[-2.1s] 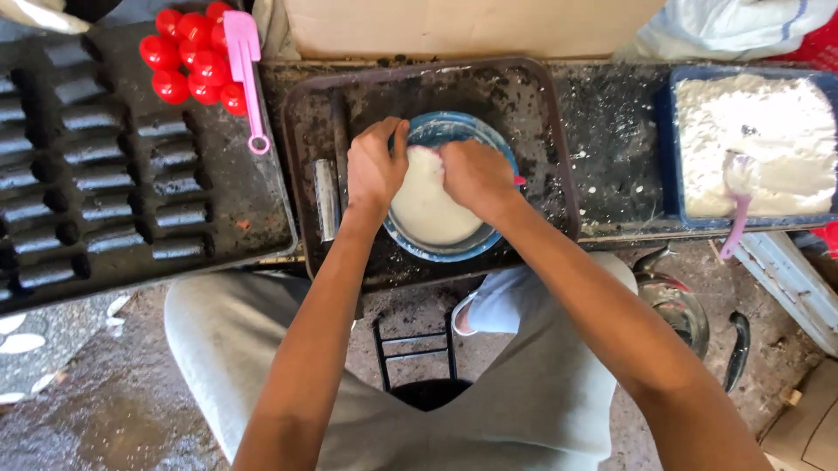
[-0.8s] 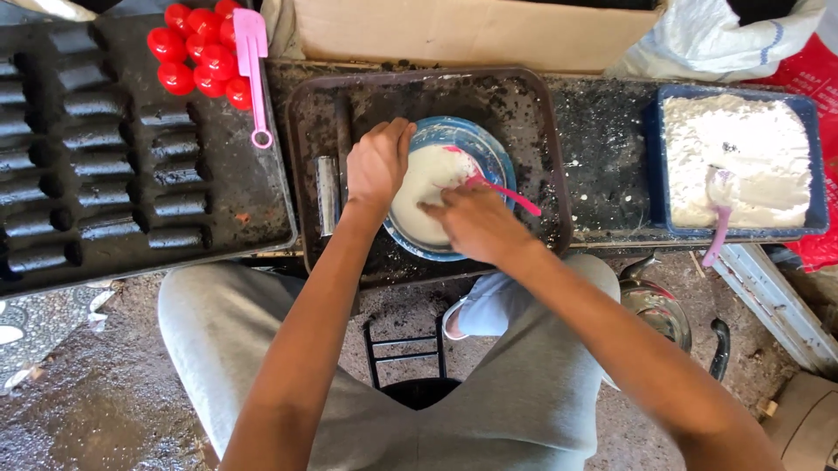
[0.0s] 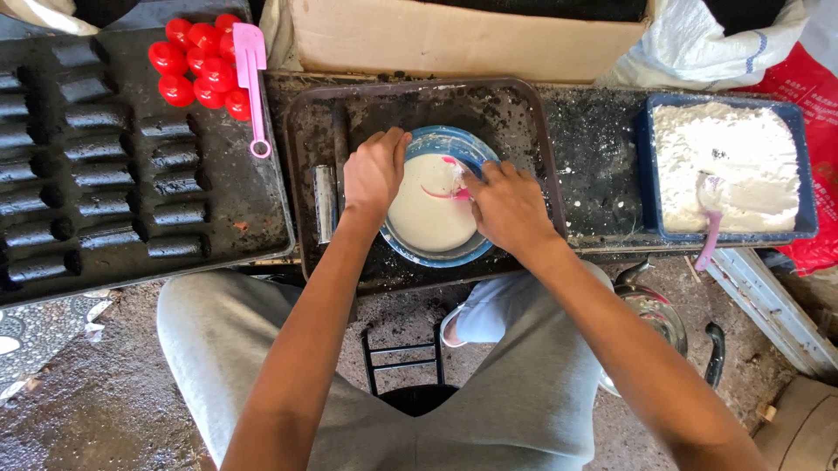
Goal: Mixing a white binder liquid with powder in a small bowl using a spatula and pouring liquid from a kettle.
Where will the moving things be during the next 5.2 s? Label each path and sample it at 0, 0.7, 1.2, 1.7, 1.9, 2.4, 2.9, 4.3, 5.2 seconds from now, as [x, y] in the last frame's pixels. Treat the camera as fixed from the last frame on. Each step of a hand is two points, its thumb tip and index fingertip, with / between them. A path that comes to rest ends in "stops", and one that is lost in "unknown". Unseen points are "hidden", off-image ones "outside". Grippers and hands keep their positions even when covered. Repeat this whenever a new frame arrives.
bright pink plastic spoon: [465, 192] [463, 175] [476, 186] [430, 200] [437, 230] [448, 198] [480, 186] [452, 216] [508, 160]
left hand: [406, 136]/[402, 139] [410, 136]/[400, 143] [409, 138]/[403, 148] [403, 143]/[401, 149] [405, 141]/[402, 150] [409, 141]/[404, 143] [405, 139]/[400, 151] [397, 149]/[397, 153] [393, 153]/[393, 156]
right hand: [474, 203]/[467, 182] [475, 179]/[473, 173] [492, 198]/[492, 182] [429, 206]/[431, 210] [445, 231]/[434, 233] [479, 200]/[453, 191] [501, 200]/[500, 208] [454, 222]/[439, 209] [522, 177]/[510, 149]

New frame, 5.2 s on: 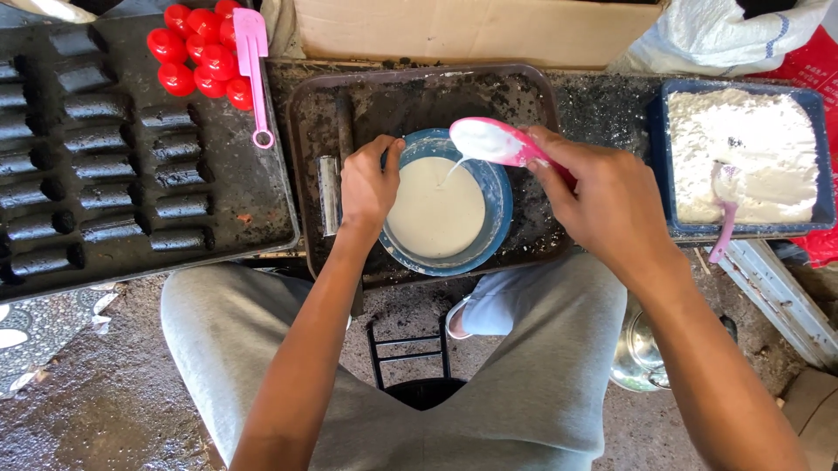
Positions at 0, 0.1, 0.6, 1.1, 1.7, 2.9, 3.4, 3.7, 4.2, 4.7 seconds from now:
bright pink plastic spoon: [520, 149] [521, 149] [518, 148] [487, 195] [473, 193] stops
right hand: [534, 167]/[522, 138] [536, 165]/[522, 136] [537, 166]/[529, 127] [500, 191]/[484, 190] [461, 226]/[444, 194] [447, 228]/[438, 202] [447, 227]/[441, 205] [447, 228]/[444, 209] [451, 225]/[448, 213] [458, 226]/[452, 218]

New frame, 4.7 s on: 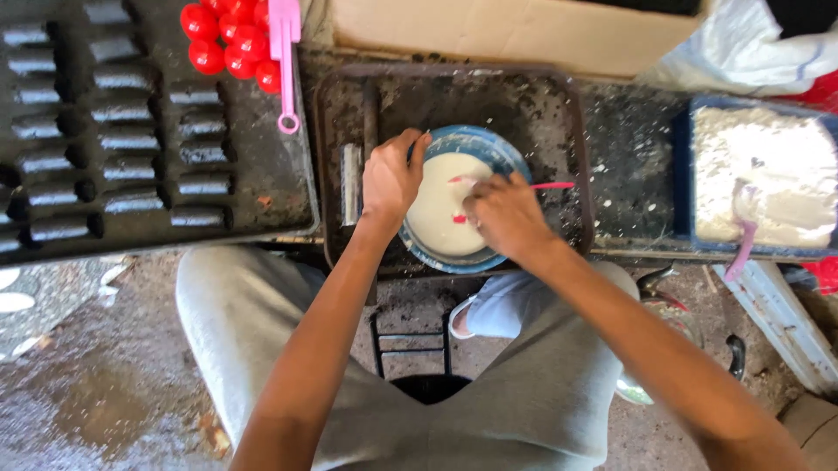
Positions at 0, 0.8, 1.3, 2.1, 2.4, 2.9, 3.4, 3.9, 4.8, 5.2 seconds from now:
bright pink plastic spoon: [494, 192] [473, 214] [472, 212] [483, 191] [467, 195] [467, 192] [462, 191] [463, 199] [466, 195] [474, 203]
right hand: [478, 226]/[473, 217] [468, 221]/[472, 205] [462, 222]/[444, 199] [462, 216]/[445, 203] [475, 202]/[452, 183] [465, 205]/[450, 180] [449, 208]/[446, 187] [451, 212]/[444, 182] [453, 216]/[456, 204] [465, 211]/[467, 205]

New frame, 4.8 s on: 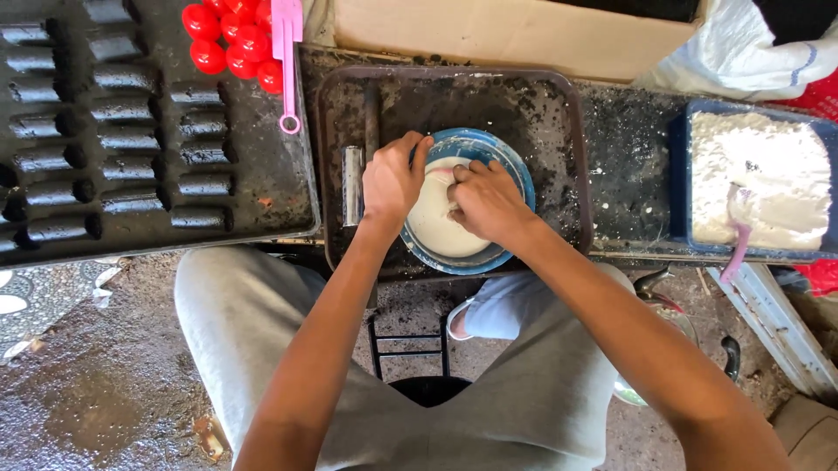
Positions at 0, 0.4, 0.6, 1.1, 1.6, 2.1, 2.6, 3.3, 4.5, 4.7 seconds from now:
bright pink plastic spoon: [469, 195] [477, 203] [479, 202] [485, 200] [477, 203] [489, 206] [489, 206] [480, 204] [484, 221] [484, 221]
right hand: [455, 216]/[459, 204] [469, 211]/[470, 205] [476, 190]/[478, 184] [477, 170]/[477, 164] [459, 217]/[454, 192] [454, 219]/[451, 206] [457, 219]/[463, 210] [477, 212]/[479, 203] [484, 190]/[476, 183] [487, 198]/[480, 186]

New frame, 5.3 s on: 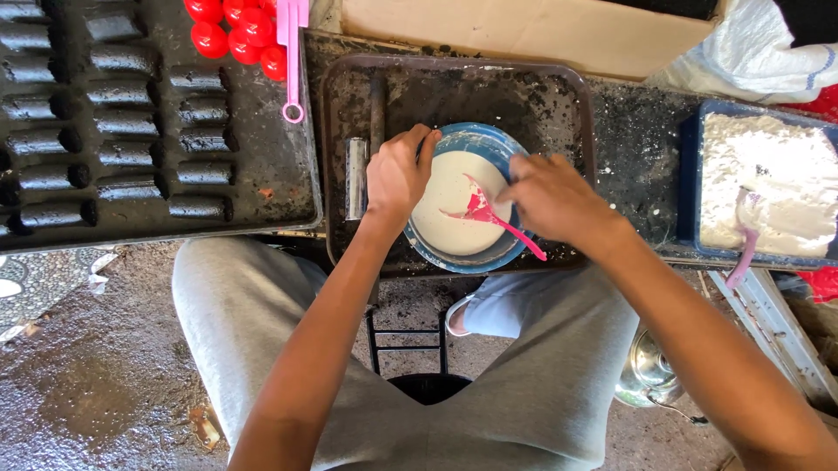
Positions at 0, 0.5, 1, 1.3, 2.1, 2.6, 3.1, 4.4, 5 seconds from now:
bright pink plastic spoon: [494, 218] [494, 218] [494, 218] [494, 218] [494, 218] [494, 218] [494, 218] [495, 185] [475, 208]
left hand: [438, 135]/[431, 138] [438, 135]/[430, 138] [439, 136]/[431, 140] [438, 135]/[430, 140] [437, 135]/[430, 140] [437, 135]/[430, 137] [440, 136]/[431, 136] [445, 131]/[437, 141] [451, 120]/[436, 135]
right hand: [529, 205]/[504, 211] [489, 196]/[488, 183] [501, 199]/[511, 197] [502, 211]/[510, 209] [504, 188]/[514, 190] [502, 199]/[513, 198] [480, 217]/[499, 214] [506, 194]/[507, 184] [484, 221]/[472, 218]

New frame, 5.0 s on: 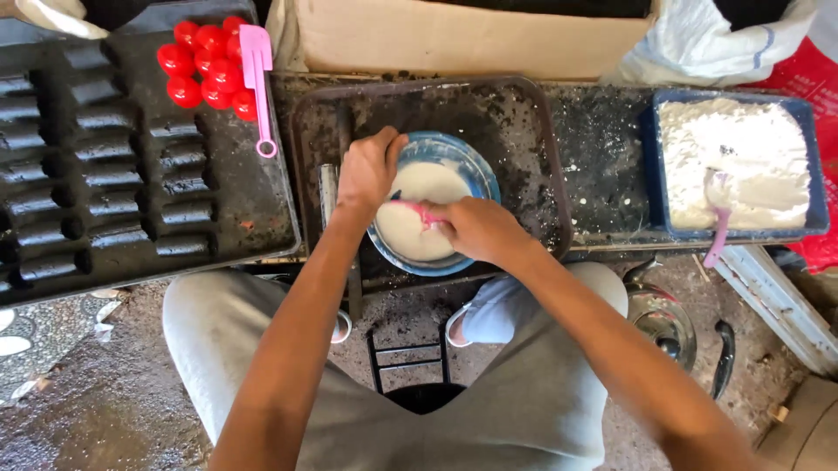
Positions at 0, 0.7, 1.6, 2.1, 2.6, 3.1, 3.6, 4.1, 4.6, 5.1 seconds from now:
round blue bowl: [433, 203] [440, 178] [440, 184] stops
bright pink plastic spoon: [429, 216] [460, 141] [465, 205] [442, 224] [471, 169] [444, 181] [436, 216] [485, 175] [450, 175] [436, 228]
left hand: [404, 139]/[394, 154] [425, 111]/[416, 118] [412, 114]/[402, 132] [414, 116]/[402, 131] [400, 123]/[395, 140] [388, 131]/[387, 145] [390, 132]/[386, 147] [390, 136]/[385, 145] [392, 136]/[390, 142] [391, 134]/[390, 141]
right hand: [441, 227]/[433, 226] [492, 162]/[469, 147] [473, 211]/[459, 205] [452, 232]/[435, 217] [503, 197]/[476, 170] [449, 195]/[442, 181] [453, 227]/[445, 223] [514, 189]/[488, 171] [451, 194]/[455, 188] [465, 242]/[449, 234]

